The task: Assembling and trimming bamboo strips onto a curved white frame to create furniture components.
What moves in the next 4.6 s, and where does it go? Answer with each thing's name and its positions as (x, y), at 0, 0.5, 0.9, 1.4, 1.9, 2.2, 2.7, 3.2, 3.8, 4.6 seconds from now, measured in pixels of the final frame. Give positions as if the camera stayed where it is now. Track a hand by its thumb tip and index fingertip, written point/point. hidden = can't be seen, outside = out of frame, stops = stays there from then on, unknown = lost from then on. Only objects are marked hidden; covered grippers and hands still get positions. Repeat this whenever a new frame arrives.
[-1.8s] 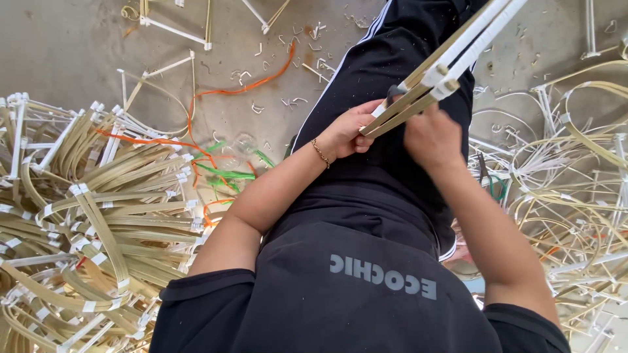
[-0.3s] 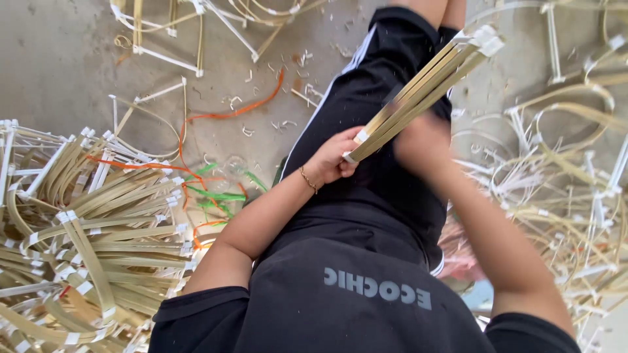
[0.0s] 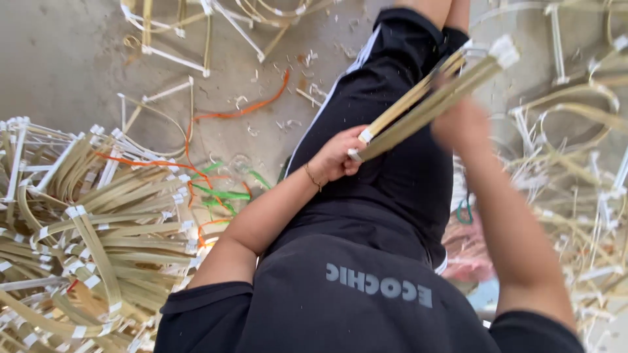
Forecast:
U-shaped bamboo frame with white crossbar: (430, 100) (415, 89) (412, 87) (428, 87) (452, 67) (467, 118) (469, 124) (446, 81) (442, 75) (403, 68)
dark gray cloth with red edge: (442, 76) (377, 131) (388, 121) (456, 66) (430, 123) (422, 117) (387, 128) (395, 113) (387, 118) (417, 109)
left hand: (366, 141)/(380, 129) (364, 143)/(377, 129) (362, 139)/(369, 130) (367, 142)/(380, 129) (366, 109)/(357, 64) (388, 147)/(404, 161) (379, 136)/(390, 124) (378, 136)/(393, 123) (376, 131)/(387, 123) (376, 128)/(391, 117)
right hand: (438, 103)/(432, 77) (388, 158)/(377, 128) (402, 134)/(395, 114) (449, 87)/(445, 73) (435, 130)/(433, 96) (439, 120)/(434, 97) (392, 149)/(388, 120) (430, 111)/(417, 93) (430, 99)/(418, 81) (404, 111)/(412, 106)

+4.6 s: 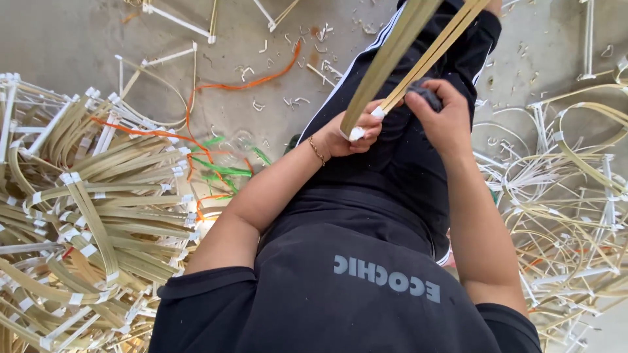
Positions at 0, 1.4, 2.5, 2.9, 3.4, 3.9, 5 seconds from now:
U-shaped bamboo frame with white crossbar: (412, 49) (447, 84) (390, 106) (378, 123) (395, 136) (439, 99) (381, 113)
dark gray cloth with red edge: (424, 98) (450, 113) (481, 144) (490, 152) (459, 226) stops
left hand: (378, 115)/(395, 104) (381, 120)/(401, 99) (377, 121)/(395, 109) (370, 117)/(389, 110) (384, 132)/(397, 135) (372, 68)/(373, 22) (273, 17)/(321, 14)
right hand: (410, 99)/(418, 94) (428, 95)/(430, 83) (404, 110)/(401, 95) (477, 159)/(496, 143) (458, 134)/(511, 90) (468, 104)/(447, 127) (435, 215)/(416, 194)

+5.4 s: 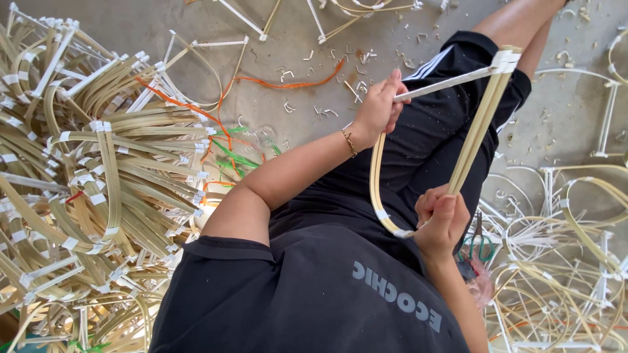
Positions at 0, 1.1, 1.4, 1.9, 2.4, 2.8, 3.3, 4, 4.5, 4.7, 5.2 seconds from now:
U-shaped bamboo frame with white crossbar: hidden hidden (594, 290) (495, 156) (491, 162) (478, 157) (471, 152) (413, 154) (408, 159) (419, 161) (457, 155)
left hand: (391, 67)/(401, 97) (435, 140)/(453, 107) (431, 138)/(446, 106) (444, 134)/(451, 131) (450, 128)/(459, 106) (451, 94)/(452, 75) (453, 87)/(457, 69) (461, 184)/(449, 182) (459, 200)/(458, 191) (459, 204)/(462, 195) (468, 139)/(504, 125)
right hand: (454, 200)/(434, 203) (487, 253)/(494, 252) (550, 272)/(551, 278) (427, 215)/(434, 207) (501, 198)/(511, 180) (483, 201)/(498, 181) (458, 204)/(473, 188) (463, 212)/(442, 215) (455, 207)/(454, 225) (456, 208)/(444, 221) (459, 259)/(465, 259)

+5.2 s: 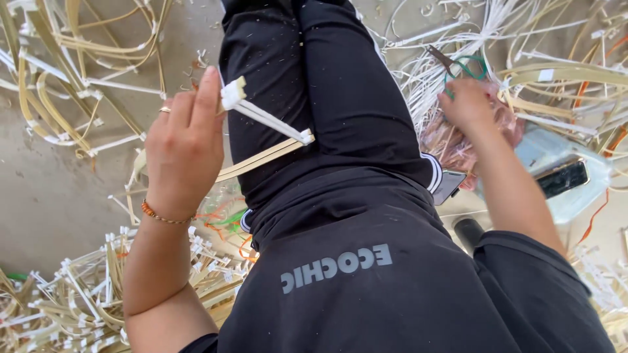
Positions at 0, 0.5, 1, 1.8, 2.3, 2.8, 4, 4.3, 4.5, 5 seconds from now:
U-shaped bamboo frame with white crossbar: (231, 137) (145, 159) (144, 191) (252, 212) (271, 214) (277, 203) (281, 191) (262, 212) (269, 221) (267, 206)
red-handled pruning shears: hidden hidden (409, 84) (369, 112) (350, 142) (346, 135) (351, 69) (369, 88) (350, 132) (337, 122)
left hand: (223, 111)/(210, 74) (127, 62)/(127, 45) (189, 91)/(202, 79) (254, 129)/(259, 95) (269, 132)/(279, 110) (286, 130)/(297, 115) (284, 110)/(292, 109) (268, 120)/(278, 111) (275, 129)/(282, 122) (274, 124)/(282, 117)
right hand: (439, 96)/(446, 86) (405, 128)/(409, 110) (436, 107)/(439, 96) (388, 135)/(390, 99) (365, 185)/(340, 125) (358, 177)/(338, 117) (345, 121)/(335, 75) (367, 143)/(357, 117) (363, 162)/(351, 145) (347, 172)/(337, 150)

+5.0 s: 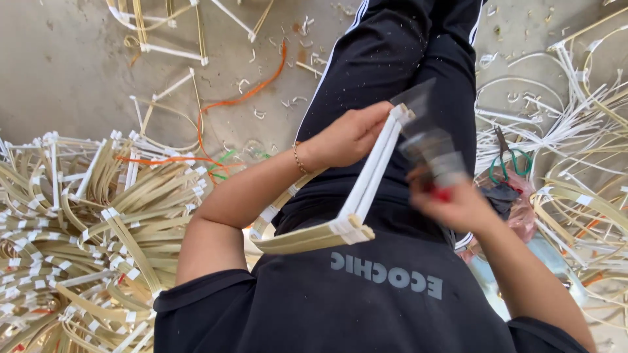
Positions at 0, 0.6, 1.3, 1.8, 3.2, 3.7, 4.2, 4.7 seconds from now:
U-shaped bamboo frame with white crossbar: (334, 191) (340, 201) (338, 181) (418, 110) (476, 65) (444, 45) (467, 50) (454, 54)
dark gray cloth with red edge: (498, 199) (498, 199) (498, 199) (498, 199) (462, 41) (401, 72) (434, 46) (392, 89)
red-handled pruning shears: (434, 155) (438, 173) (441, 145) (474, 152) hidden hidden hidden hidden
left hand: (388, 126)/(396, 124) (389, 132)/(405, 122) (397, 124)/(408, 122) (396, 79)/(408, 38) (370, 128)/(386, 95) (370, 120)/(385, 102) (365, 127)/(380, 102) (367, 122)/(383, 103)
right hand: (417, 201)/(418, 178) (433, 219)/(436, 152) (431, 186)/(435, 160) (466, 163)/(490, 164) (446, 35)/(464, 48) (388, 71)/(410, 68) (413, 44)/(416, 59) (395, 70)/(415, 79)

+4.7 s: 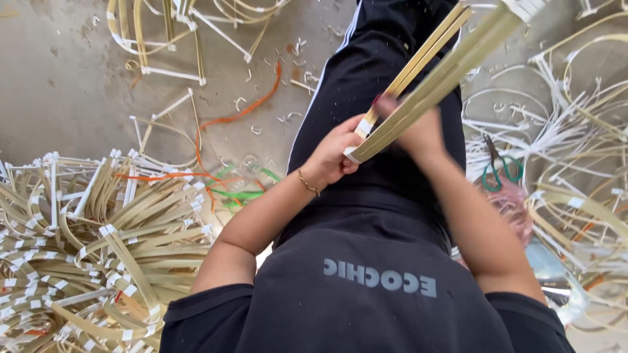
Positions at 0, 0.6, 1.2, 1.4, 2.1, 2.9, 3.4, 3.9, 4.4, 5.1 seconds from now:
U-shaped bamboo frame with white crossbar: (442, 74) (441, 80) (457, 91) (459, 100) (430, 78) (431, 78) (431, 68) (367, 18) (482, 110) (449, 87)
dark gray cloth with red edge: (385, 106) (375, 115) (439, 68) (381, 123) (391, 111) (431, 94) (454, 68) (425, 133) (401, 132) (379, 106)
left hand: (362, 138)/(377, 119) (356, 138)/(370, 116) (361, 157)/(383, 122) (363, 154)/(379, 119) (361, 149)/(374, 131) (362, 155)/(377, 140) (367, 153)/(379, 139) (306, 89)/(305, 58) (364, 136)/(377, 129) (359, 134)/(367, 110)
right hand: (387, 88)/(405, 96) (377, 97)/(391, 104) (435, 62)/(443, 71) (378, 110)/(385, 105) (379, 103)/(385, 99) (425, 59)/(428, 59) (432, 60)/(435, 57) (453, 100)/(413, 104) (401, 103)/(392, 104) (364, 104)/(381, 75)

